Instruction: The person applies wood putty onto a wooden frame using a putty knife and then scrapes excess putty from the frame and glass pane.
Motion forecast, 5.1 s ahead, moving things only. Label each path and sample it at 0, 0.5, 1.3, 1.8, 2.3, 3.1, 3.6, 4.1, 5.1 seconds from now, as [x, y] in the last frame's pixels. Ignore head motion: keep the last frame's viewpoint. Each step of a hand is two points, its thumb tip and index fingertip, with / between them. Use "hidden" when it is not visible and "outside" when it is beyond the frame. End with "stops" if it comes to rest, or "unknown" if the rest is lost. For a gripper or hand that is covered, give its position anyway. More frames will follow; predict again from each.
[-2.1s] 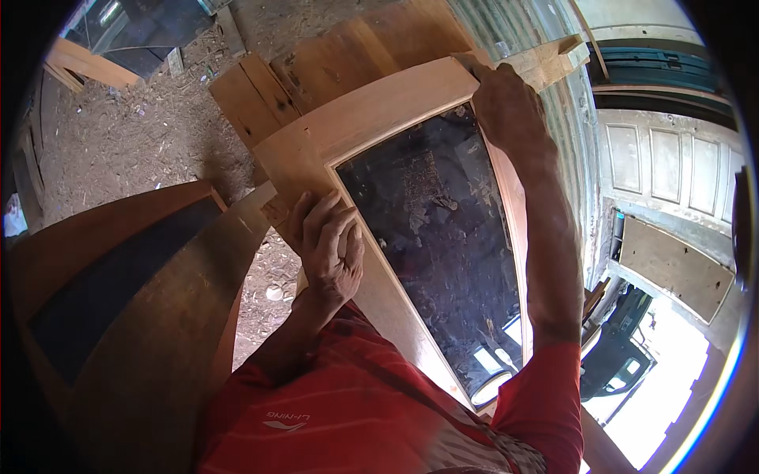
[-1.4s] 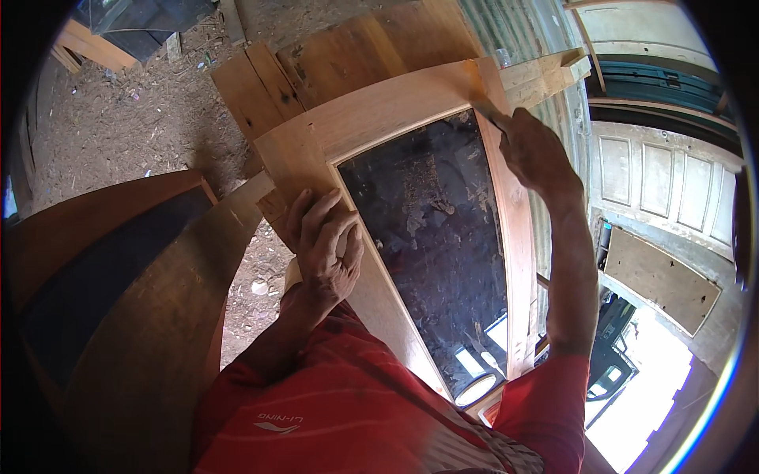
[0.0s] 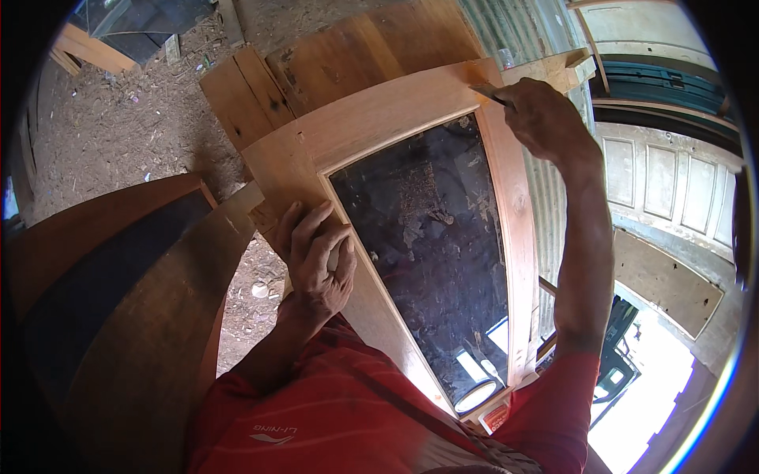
metal putty knife with dark handle: [495, 96] [503, 119] [346, 140] [312, 160] [325, 137] [324, 176] [312, 146] [356, 166] [543, 242]
left hand: [346, 236]/[346, 231] [345, 236]/[345, 231] [343, 231]/[340, 217] [344, 231]/[343, 221] [348, 232]/[351, 224] [337, 237]/[337, 234] [338, 240]/[340, 228] [333, 241]/[339, 230] [329, 240]/[332, 221]
right hand: [509, 102]/[498, 84] [523, 122]/[512, 110] [368, 165]/[346, 129] [333, 183]/[310, 144] [351, 157]/[333, 124] [369, 199]/[331, 158] [340, 167]/[317, 134] [380, 188]/[358, 154] [540, 259]/[544, 235]

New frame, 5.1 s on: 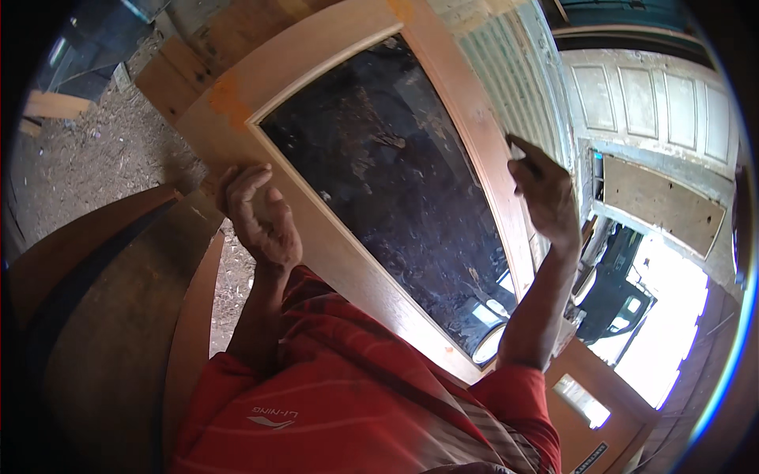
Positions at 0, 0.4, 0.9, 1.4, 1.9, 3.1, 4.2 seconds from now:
metal putty knife with dark handle: [511, 147] [483, 213] [478, 118] [484, 153] [537, 218] [491, 275] [483, 176]
left hand: [272, 192]/[269, 170] [255, 181]/[250, 159] [257, 187]/[254, 165] [265, 192]/[267, 172] [261, 180]/[257, 161] [440, 268]/[461, 232] [401, 328]/[422, 313]
right hand: [513, 166]/[511, 140] [483, 237]/[485, 214] [479, 134]/[475, 118] [488, 156]/[481, 139] [535, 225]/[535, 209] [478, 287]/[494, 269] [472, 183]/[490, 175]

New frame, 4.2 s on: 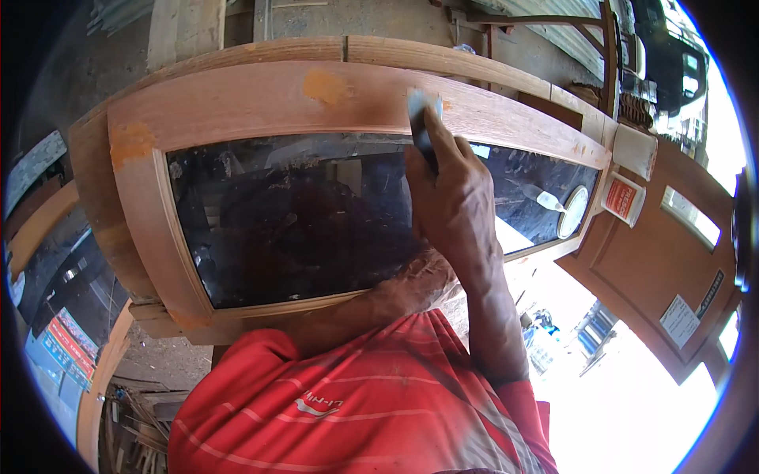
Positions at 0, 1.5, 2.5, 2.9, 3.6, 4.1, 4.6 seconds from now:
metal putty knife with dark handle: [421, 122] [402, 117] [474, 131] [471, 133] [477, 149] [533, 234] [474, 281]
left hand: [453, 294]/[466, 267] [448, 294]/[461, 269] [456, 285]/[470, 259] [458, 287]/[467, 261] [457, 283]/[466, 258] [451, 283]/[463, 264] [443, 259]/[455, 251]
right hand: [411, 151]/[431, 108] [400, 154]/[410, 114] [467, 158]/[476, 128] [464, 161]/[471, 132] [475, 177]/[484, 144] [527, 245]/[537, 226] [462, 287]/[481, 275]

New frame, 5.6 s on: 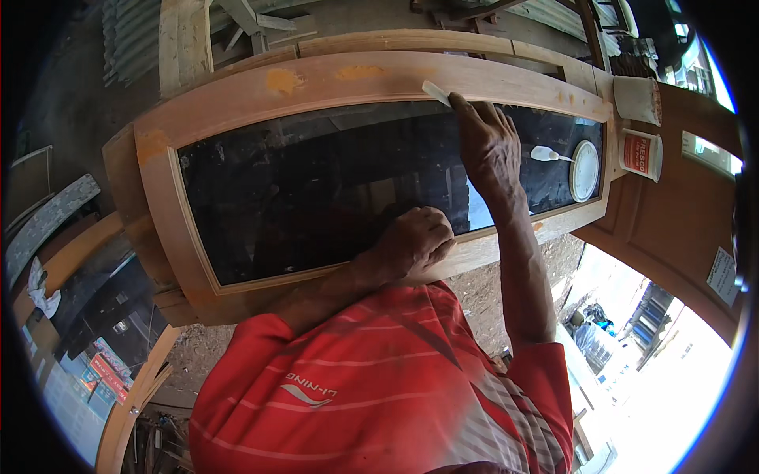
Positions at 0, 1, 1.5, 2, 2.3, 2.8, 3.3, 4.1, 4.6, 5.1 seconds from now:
metal putty knife with dark handle: [444, 98] [446, 81] [454, 62] [439, 63] [435, 63] [437, 62] [458, 63] [438, 92] [482, 85] [444, 89]
right hand: [467, 120]/[457, 96] [472, 92]/[458, 80] [481, 71]/[468, 65] [456, 51]/[451, 46] [455, 61]/[463, 62] [465, 58]/[459, 57] [482, 67]/[481, 66] [464, 114]/[444, 85] [488, 105]/[474, 79] [473, 111]/[453, 82]

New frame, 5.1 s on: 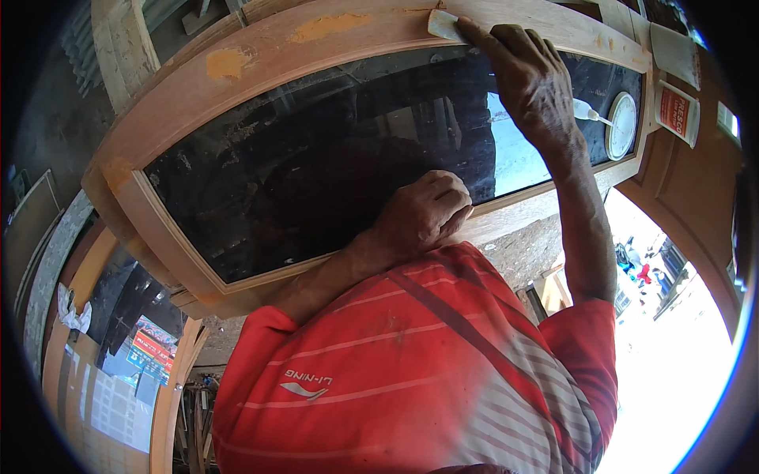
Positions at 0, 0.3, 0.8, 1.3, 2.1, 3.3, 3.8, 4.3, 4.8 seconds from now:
metal putty knife with dark handle: [453, 30] [562, 11] [442, 46] outside [452, 43] [455, 25] [547, 236] [520, 224] [555, 207]
left hand: [464, 210]/[465, 204] [467, 211]/[469, 205] [446, 202]/[453, 200] [459, 209]/[464, 207] [463, 211]/[466, 208] [458, 208]/[458, 201] [448, 186]/[451, 187] [441, 181]/[441, 179] [436, 185]/[445, 179]
right hand: [494, 56]/[464, 20] [555, 30]/[550, 2] [444, 79]/[445, 44] outside [461, 65]/[459, 33] [462, 70]/[467, 20] [545, 243]/[543, 238] [516, 230]/[515, 226] [552, 219]/[544, 215]

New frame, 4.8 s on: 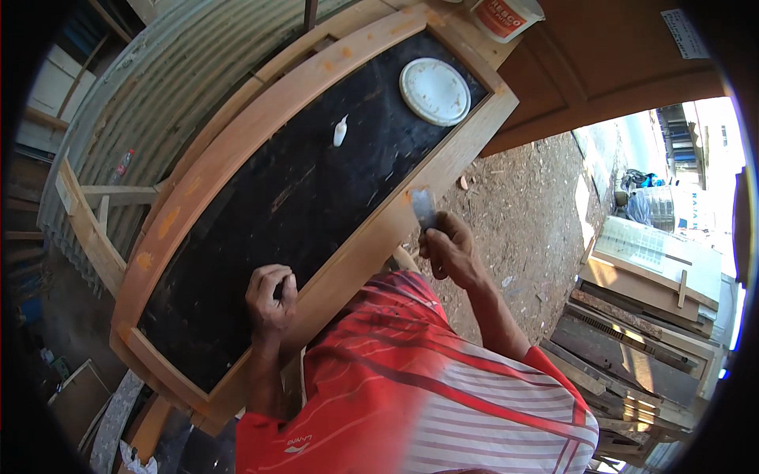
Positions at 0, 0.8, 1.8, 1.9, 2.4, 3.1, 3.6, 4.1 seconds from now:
metal putty knife with dark handle: [426, 217] outside hidden hidden outside hidden hidden [393, 12]
left hand: [288, 276]/[286, 268] [257, 264]/[230, 269] [257, 269]/[229, 268] [258, 271]/[230, 270] [251, 280]/[225, 278] [261, 265]/[233, 265] [260, 256]/[231, 259] [282, 240]/[242, 243]
right hand: [429, 230]/[424, 233] outside outside outside outside outside outside [416, 17]/[393, 20]

